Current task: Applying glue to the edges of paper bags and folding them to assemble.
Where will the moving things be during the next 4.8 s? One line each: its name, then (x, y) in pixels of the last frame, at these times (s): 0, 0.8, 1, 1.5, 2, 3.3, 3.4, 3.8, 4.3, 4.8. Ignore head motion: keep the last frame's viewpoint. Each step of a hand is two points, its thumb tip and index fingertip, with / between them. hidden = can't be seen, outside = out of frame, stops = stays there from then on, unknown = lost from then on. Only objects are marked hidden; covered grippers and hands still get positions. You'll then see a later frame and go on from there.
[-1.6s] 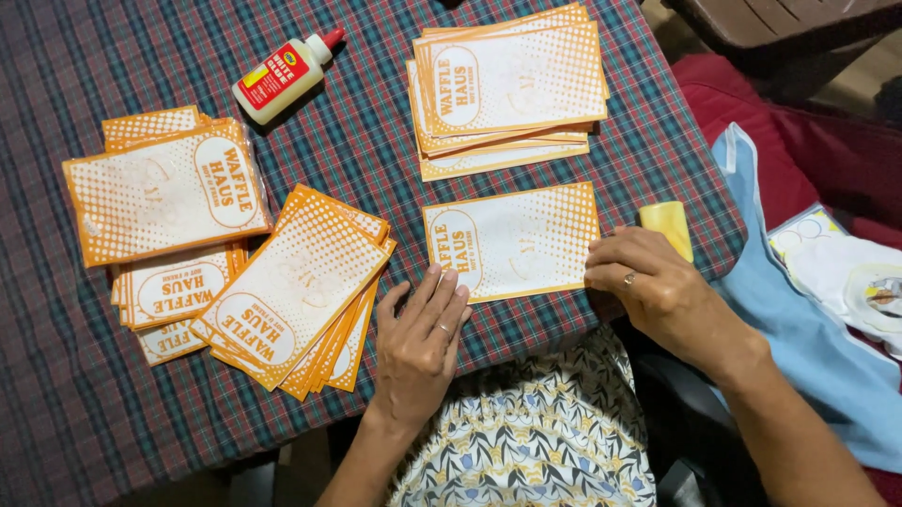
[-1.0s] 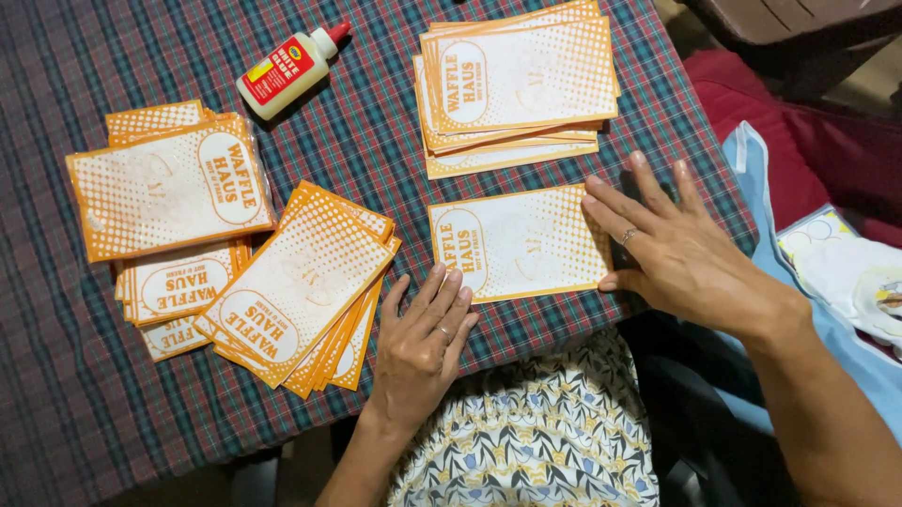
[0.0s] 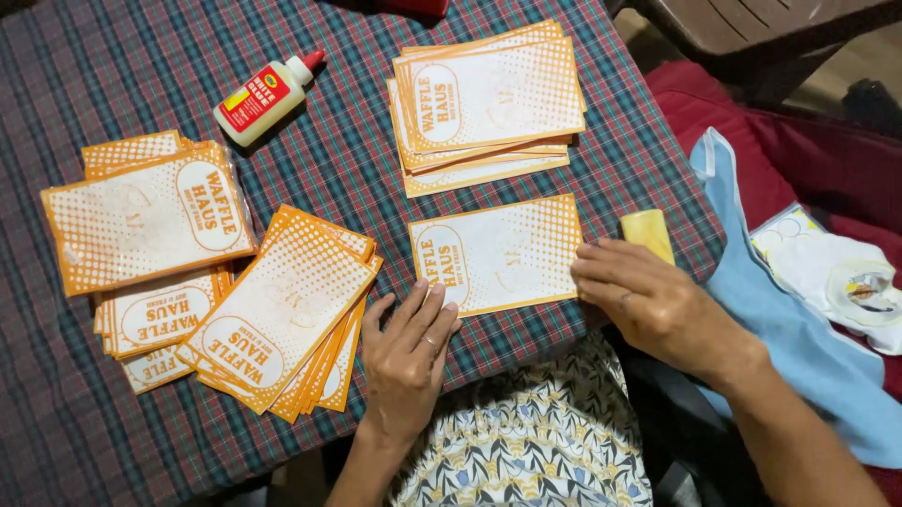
orange and white Waffle Haus paper bag: (498, 256) (501, 256) (496, 258) (491, 264) (495, 276) (269, 345) stops
orange and white Waffle Haus paper bag: (495, 93) (495, 93) (495, 93) (495, 93) (493, 97) (508, 257) (507, 255) (513, 262) (508, 262) (509, 256)
left hand: (456, 321)/(457, 308) (459, 321)/(457, 308) (506, 273)/(497, 287) (434, 264)/(426, 225) (593, 367)/(528, 247) (470, 317)/(488, 296) (470, 312)/(486, 297) (465, 269)/(463, 269) (521, 327)/(535, 325) (484, 285)/(477, 290)
right hand: (588, 299)/(575, 285) (583, 291)/(563, 213) (589, 297)/(561, 210) (583, 300)/(562, 208) (536, 170)/(533, 121) (633, 300)/(612, 263) (637, 297)/(615, 261) (610, 294)/(580, 275) (576, 300)/(560, 236) (623, 284)/(599, 255)

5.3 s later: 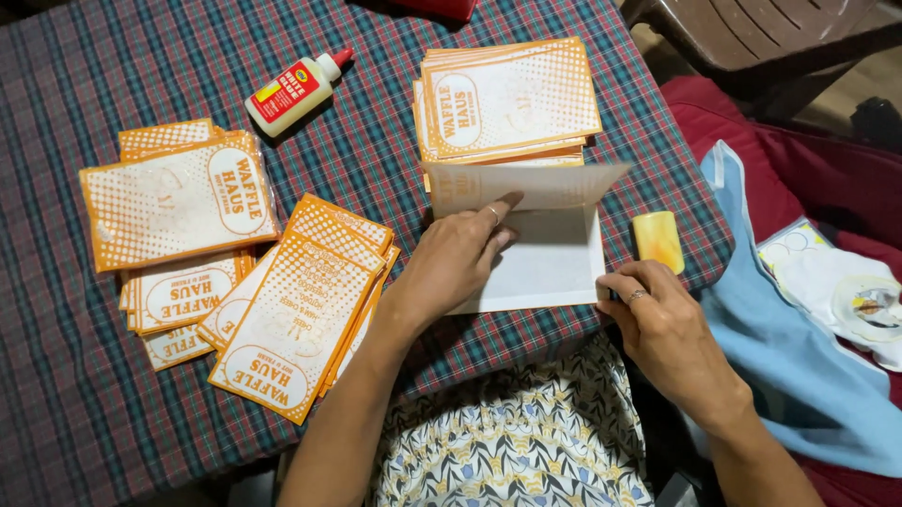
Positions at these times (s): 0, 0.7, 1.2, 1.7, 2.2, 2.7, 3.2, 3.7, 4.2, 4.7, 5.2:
orange and white Waffle Haus paper bag: (519, 239) (521, 254) (522, 257) (522, 256) (519, 247) (521, 242) (521, 242) (519, 232) (519, 227) (523, 218) (528, 258)
yellow glue bottle with blue tip: (658, 244) (658, 244) (658, 244) (658, 244) (664, 238) (660, 223) (661, 239) (701, 280) (626, 297) (499, 308) (671, 236)
left hand: (508, 232)/(513, 209) (577, 258)/(581, 265) (595, 315)/(584, 257) (596, 316)/(582, 257) (585, 295)/(555, 225) (583, 314)/(547, 235) (582, 337)/(549, 235) (577, 305)/(552, 225) (534, 306)/(562, 223) (532, 258)/(552, 237) (563, 324)/(562, 331)
right hand: (603, 298)/(600, 281) (599, 302)/(598, 289) (631, 289)/(618, 276) (611, 323)/(611, 286) (651, 251)/(658, 218) (644, 235)/(672, 208) (648, 250)/(669, 228) (688, 296)/(712, 269) (607, 313)/(623, 289) (490, 316)/(492, 292) (659, 220)/(685, 198)

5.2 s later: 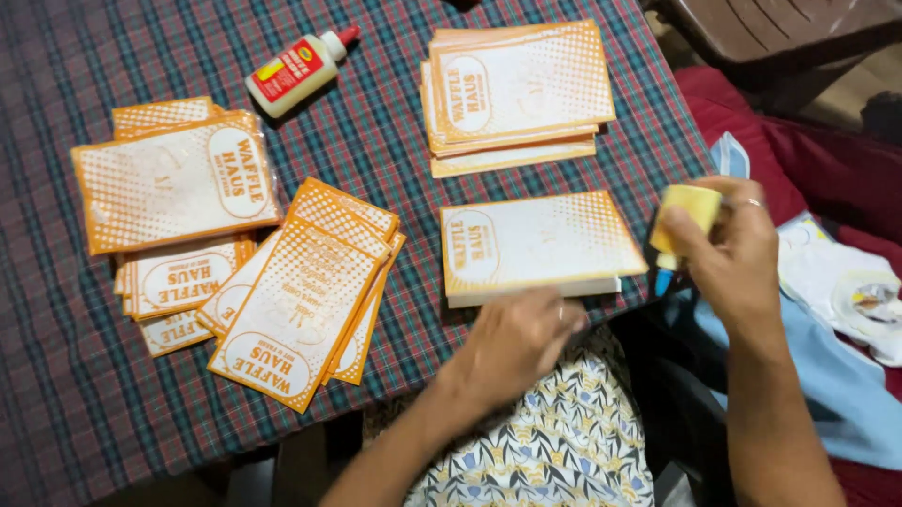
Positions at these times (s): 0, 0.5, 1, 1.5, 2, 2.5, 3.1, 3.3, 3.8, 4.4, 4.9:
orange and white Waffle Haus paper bag: (537, 246) (531, 245) (527, 245) (528, 245) (530, 249) (529, 250) (541, 272) (558, 340) (301, 298) stops
orange and white Waffle Haus paper bag: (526, 83) (526, 83) (526, 83) (526, 83) (526, 83) (526, 83) (522, 84) (517, 94) (534, 241) (538, 241) (549, 238)
left hand: (571, 313)/(570, 321) (476, 307)/(491, 288) (483, 302)/(489, 285) (480, 304)/(486, 285) (512, 285)/(515, 276) (477, 254)/(487, 200) (578, 367)/(561, 247) (515, 378)/(546, 313) (311, 274)/(289, 253) (494, 279)/(499, 269) (531, 263)/(512, 243)
right hand: (671, 209)/(697, 188) (624, 291)/(610, 277) (613, 295)/(599, 278) (611, 277)/(601, 266) (616, 296)/(594, 198) (616, 299)/(591, 199) (599, 146)/(553, 91) (598, 150)/(537, 102) (560, 298)/(552, 270) (656, 275)/(643, 246) (627, 281)/(606, 283)

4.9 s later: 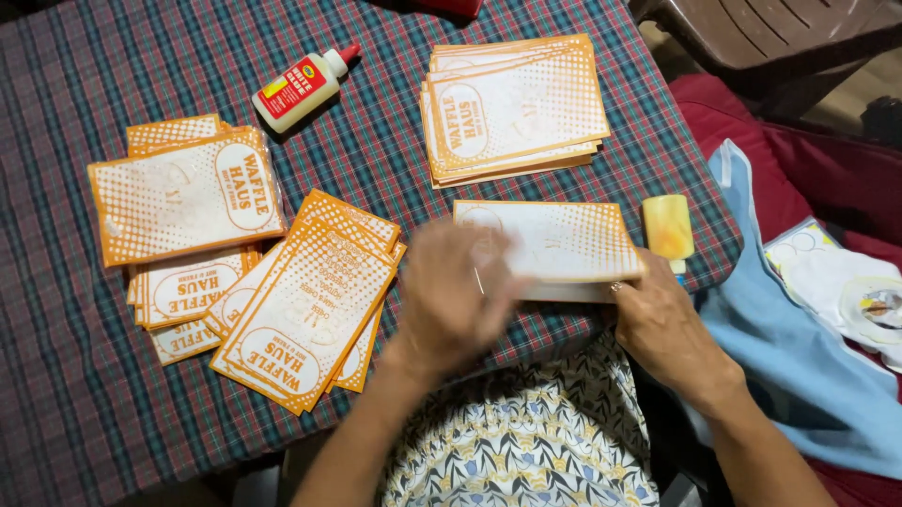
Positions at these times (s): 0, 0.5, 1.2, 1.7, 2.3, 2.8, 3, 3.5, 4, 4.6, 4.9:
orange and white Waffle Haus paper bag: (545, 248) (535, 248) (521, 250) (521, 240) (521, 254) (519, 234) (523, 227) (524, 255) (525, 262) (520, 257) (519, 258)
yellow glue bottle with blue tip: (668, 230) (667, 226) (664, 215) (656, 191) (687, 276) (581, 303) (523, 311) (682, 238) (674, 236) stops
left hand: (526, 273)/(507, 254) (540, 282)/(548, 280) (569, 268)/(547, 233) (591, 285)/(559, 215) (592, 285)/(549, 241) (561, 236)/(560, 228) (555, 233)/(568, 226) (561, 295)/(564, 289) (486, 277)/(496, 246) (480, 262)/(486, 224) (475, 261)/(483, 226)
right hand: (626, 289)/(605, 291) (672, 229)/(693, 186) (650, 226)/(672, 203) (643, 196)/(669, 182) (675, 288)/(689, 267) (574, 308)/(582, 286) (514, 313)/(517, 294) (683, 221)/(711, 201) (617, 279)/(599, 255) (596, 285)/(575, 251) (596, 284)/(574, 250)

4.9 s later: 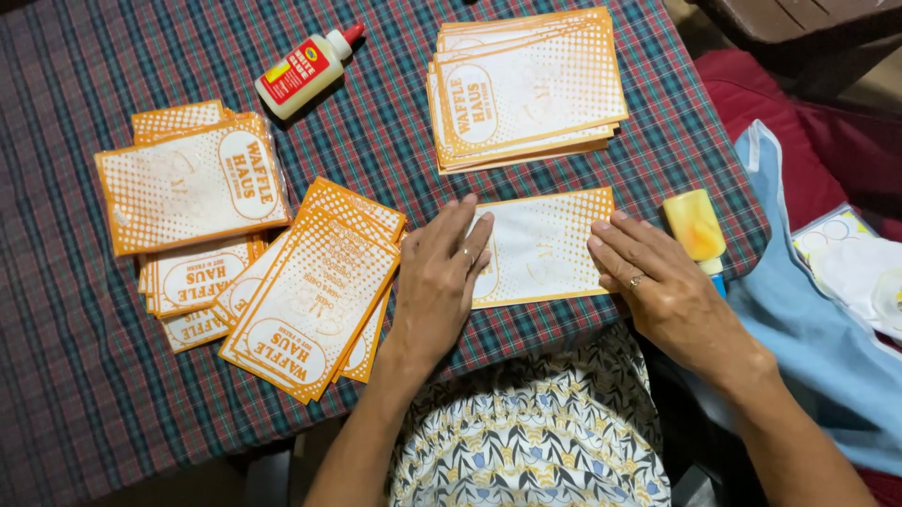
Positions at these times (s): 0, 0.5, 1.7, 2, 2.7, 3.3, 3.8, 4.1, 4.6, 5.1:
orange and white Waffle Haus paper bag: (528, 249) (534, 250) (552, 350) (569, 385) (549, 363) (565, 298) (523, 270) stops
left hand: (483, 252)/(491, 216) (488, 306)/(488, 274) (479, 360)/(475, 342) (477, 359)/(475, 348) (461, 350)/(460, 343) (449, 314)/(446, 298) (557, 362)/(563, 324) (550, 358)/(557, 320) (577, 287)/(566, 264) (448, 247)/(430, 222)
right hand: (610, 277)/(588, 242) (611, 303)/(597, 266) (641, 339)/(637, 310) (649, 345)/(649, 324) (649, 331)/(641, 306) (702, 309)/(700, 286) (597, 333)/(589, 316) (639, 267)/(607, 248) (582, 283)/(573, 227) (572, 287)/(571, 225)

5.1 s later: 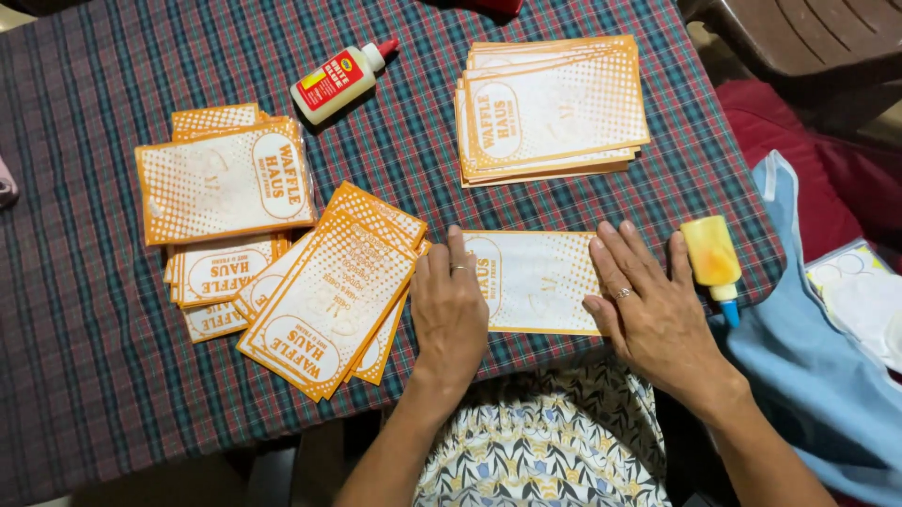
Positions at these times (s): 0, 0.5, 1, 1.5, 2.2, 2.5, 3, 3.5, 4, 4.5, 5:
orange and white Waffle Haus paper bag: (536, 283) (553, 306) (312, 295) (326, 299) stops
orange and white Waffle Haus paper bag: (558, 113) (552, 112) (560, 215) (558, 267) (562, 266) (562, 270) (561, 271) (552, 269) stops
yellow glue bottle with blue tip: (712, 253) (712, 253) (712, 253) (712, 253) (712, 253) (712, 253) (712, 253) (707, 247) (704, 240) (694, 218) (714, 297)
left hand: (469, 255)/(454, 229) (570, 398)/(578, 298) (307, 339)/(309, 280) (496, 314)/(524, 282) (522, 301)/(512, 293) (513, 268)/(508, 266) (633, 367)/(623, 354) (580, 293)/(585, 267) (581, 288)/(562, 299) (624, 306)/(611, 207) (622, 309)/(573, 295)
right hand: (590, 301)/(592, 241) (595, 185)/(591, 131) (654, 266)/(596, 234) (674, 313)/(648, 271) (701, 306)/(677, 300) (657, 332)/(614, 290) (669, 326)/(616, 276) (692, 266)/(734, 216) (687, 246)/(711, 225) (682, 216)/(707, 207) (706, 306)/(717, 284)

